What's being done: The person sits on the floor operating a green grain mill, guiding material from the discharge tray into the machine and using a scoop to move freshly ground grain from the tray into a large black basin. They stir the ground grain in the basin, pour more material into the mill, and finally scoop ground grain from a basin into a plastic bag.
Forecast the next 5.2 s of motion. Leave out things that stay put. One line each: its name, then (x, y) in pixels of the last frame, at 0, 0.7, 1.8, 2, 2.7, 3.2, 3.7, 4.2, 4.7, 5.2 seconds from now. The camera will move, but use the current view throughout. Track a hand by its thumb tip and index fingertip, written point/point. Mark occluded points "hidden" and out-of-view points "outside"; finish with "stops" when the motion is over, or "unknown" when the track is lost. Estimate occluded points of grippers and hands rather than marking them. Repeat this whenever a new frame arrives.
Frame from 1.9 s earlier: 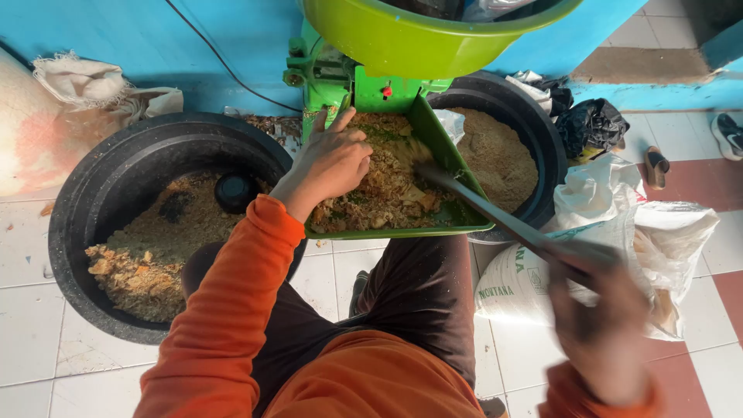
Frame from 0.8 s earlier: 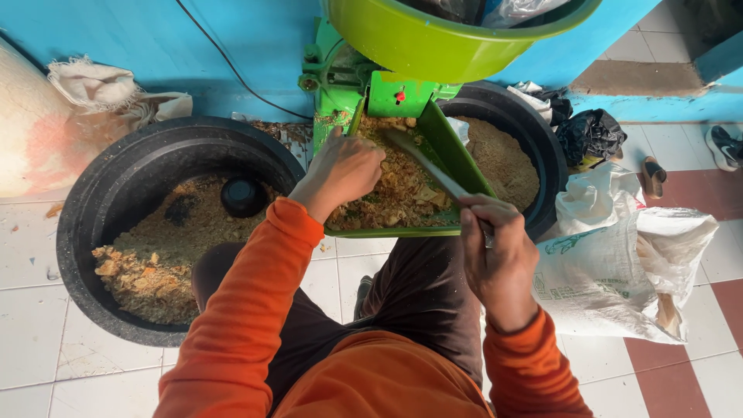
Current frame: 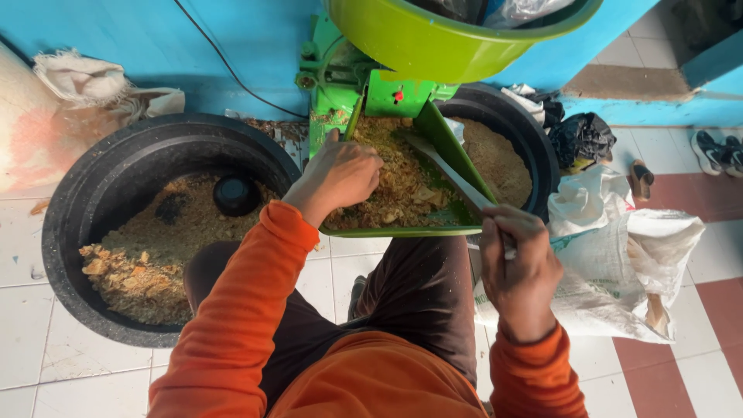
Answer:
long wooden spatula: (460, 182) (514, 233) (421, 173) (416, 179) (433, 167) (424, 170) (411, 179) (450, 172) (442, 177) (470, 191)
left hand: (373, 172)/(369, 173) (387, 177)/(382, 160) (362, 171)/(340, 187) (372, 170)/(352, 181) (379, 178)/(369, 171) (372, 191)/(358, 186) (370, 191)/(362, 176) (365, 190)/(362, 181) (363, 189)/(357, 189) (366, 189)/(364, 186)
right hand: (482, 215)/(497, 217) (549, 257)/(565, 251) (443, 215)/(452, 210) (428, 216)/(437, 211) (440, 202)/(447, 195) (460, 213)/(474, 206) (425, 213)/(435, 210) (473, 214)/(482, 210) (473, 215)/(481, 208) (493, 222)/(499, 216)

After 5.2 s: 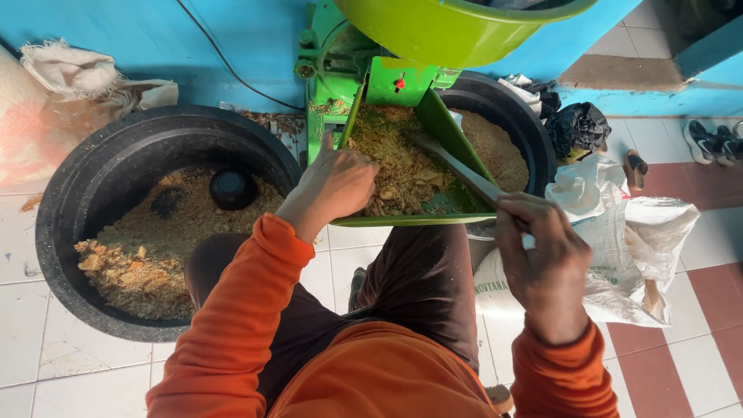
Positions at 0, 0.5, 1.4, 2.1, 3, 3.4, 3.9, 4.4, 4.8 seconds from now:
long wooden spatula: (472, 179) (434, 168) (458, 191) (437, 155) (460, 160) (534, 189) (491, 150) (400, 63) (397, 50)
left hand: (366, 179)/(364, 176) (360, 177)/(366, 171) (360, 182)/(354, 185) (355, 177)/(360, 179) (360, 177)/(360, 176) (387, 171)/(378, 175) (469, 161)/(461, 150) (418, 86)/(410, 83) (414, 66)/(406, 68)
right hand: (495, 210)/(502, 203) (460, 196)/(466, 189) (495, 221)/(505, 214) (453, 189)/(459, 181) (492, 195)/(498, 188) (606, 224)/(620, 223) (542, 173)/(589, 161) (377, 208)/(360, 227) (392, 164)/(365, 174)

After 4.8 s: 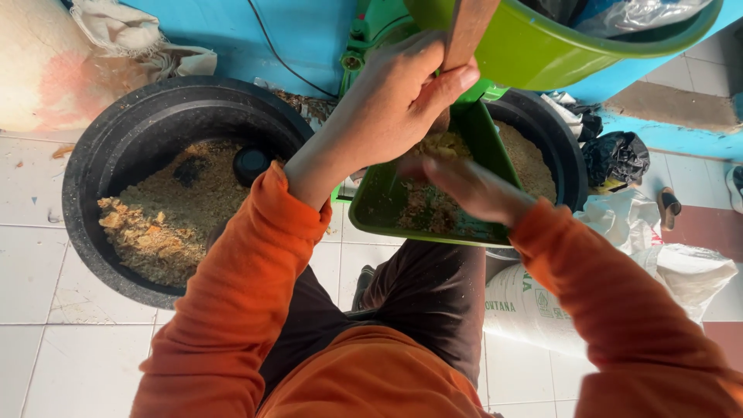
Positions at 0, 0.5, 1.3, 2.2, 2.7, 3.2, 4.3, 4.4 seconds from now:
long wooden spatula: (456, 58) (442, 66) (415, 94) (398, 116) (373, 107) (398, 116) (415, 124) (414, 122)
left hand: (472, 79)/(462, 77) (458, 92)/(450, 89) (430, 112)/(425, 108) (423, 133)/(416, 125) (399, 121)/(394, 112) (419, 131)/(411, 118) (431, 136)/(421, 115) (429, 135)/(420, 115)
right hand: (426, 172)/(394, 176) (413, 207)/(379, 209) (439, 185)/(431, 175) (448, 176)/(447, 160) (455, 168)/(452, 163) (455, 147)/(459, 142) (463, 137)/(463, 132) (465, 132)/(464, 125)

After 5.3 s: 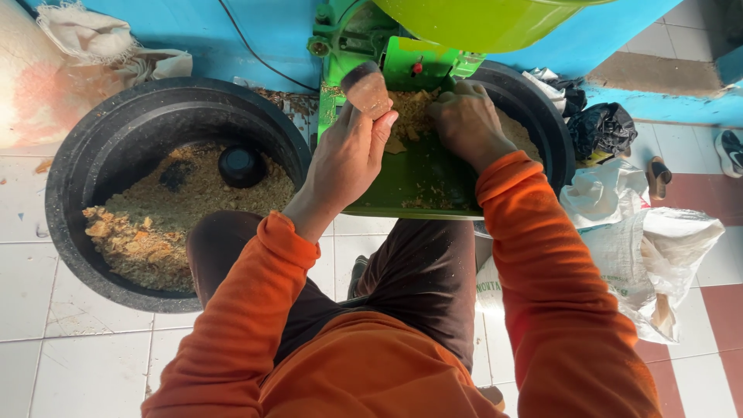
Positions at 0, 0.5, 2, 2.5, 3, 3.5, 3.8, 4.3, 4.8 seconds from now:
long wooden spatula: (376, 110) (367, 103) (510, 193) (540, 199) (433, 205) (426, 214) (427, 211) (432, 204) (452, 194)
left hand: (395, 119)/(385, 100) (384, 114)/(375, 99) (476, 178)/(480, 168) (394, 128)/(397, 112) (425, 212)/(447, 184) (424, 224)/(445, 192) (423, 217)/(447, 186) (425, 213)/(450, 182) (445, 206)/(460, 176)
right hand: (435, 117)/(431, 115) (427, 111)/(425, 108) (553, 252)/(597, 218) (590, 245)/(630, 239) (514, 233)/(506, 210) (476, 241)/(467, 222) (479, 237)/(473, 229) (469, 248)/(464, 232) (482, 289)/(526, 248)

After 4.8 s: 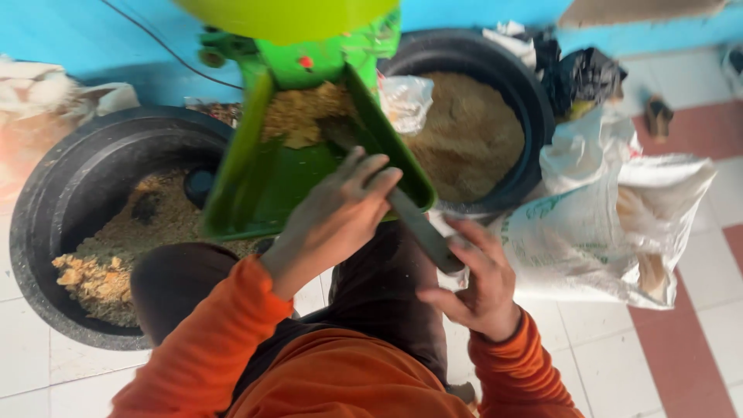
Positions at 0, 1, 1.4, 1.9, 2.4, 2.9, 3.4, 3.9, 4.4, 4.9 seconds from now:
long wooden spatula: (389, 189) (378, 141) (388, 152) (404, 168) (368, 150) (348, 153) (376, 152) (377, 145) (393, 151) (340, 164)
left hand: (385, 204)/(392, 170) (348, 159)/(330, 155) (322, 145)/(316, 131) (326, 140)/(330, 122) (308, 146)/(298, 152) (303, 148)/(293, 158) (310, 142)/(302, 148) (303, 145)/(294, 155) (297, 129)/(305, 109) (288, 126)/(281, 82)
right hand: (427, 290)/(464, 240) (419, 183)/(439, 177) (419, 186)/(436, 186) (447, 199)/(467, 199) (392, 188)/(403, 187) (390, 194)/(404, 191) (418, 191)/(431, 188) (408, 180)/(419, 176) (443, 193)/(457, 190) (363, 191)/(371, 188)

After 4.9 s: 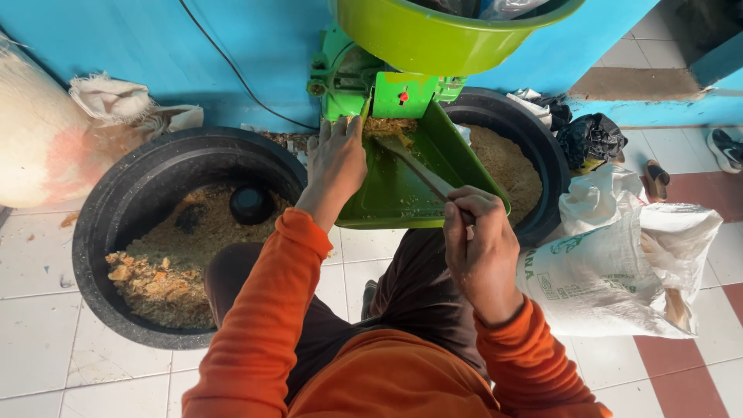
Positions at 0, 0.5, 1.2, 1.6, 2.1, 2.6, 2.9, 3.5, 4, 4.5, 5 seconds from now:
long wooden spatula: (427, 175) (420, 159) (449, 166) (437, 160) (431, 163) (454, 166) (430, 158) (502, 192) (527, 197) (540, 206) (466, 167)
left hand: (355, 150)/(354, 114) (362, 149)/(368, 126) (372, 161)/(368, 162) (367, 159)/(365, 161) (364, 157)/(368, 156) (365, 158)/(365, 160) (364, 158)/(365, 160) (395, 177)/(390, 157) (399, 233)/(427, 223) (404, 203)/(412, 190) (375, 201)/(363, 197)
right hand: (443, 200)/(454, 196) (437, 190)/(446, 186) (470, 190)/(480, 188) (449, 189)/(458, 184) (449, 192)/(458, 187) (485, 196)/(497, 194) (449, 187)/(457, 182) (546, 216)/(565, 214) (596, 223)/(610, 229) (608, 238)/(623, 244) (487, 198)/(500, 191)

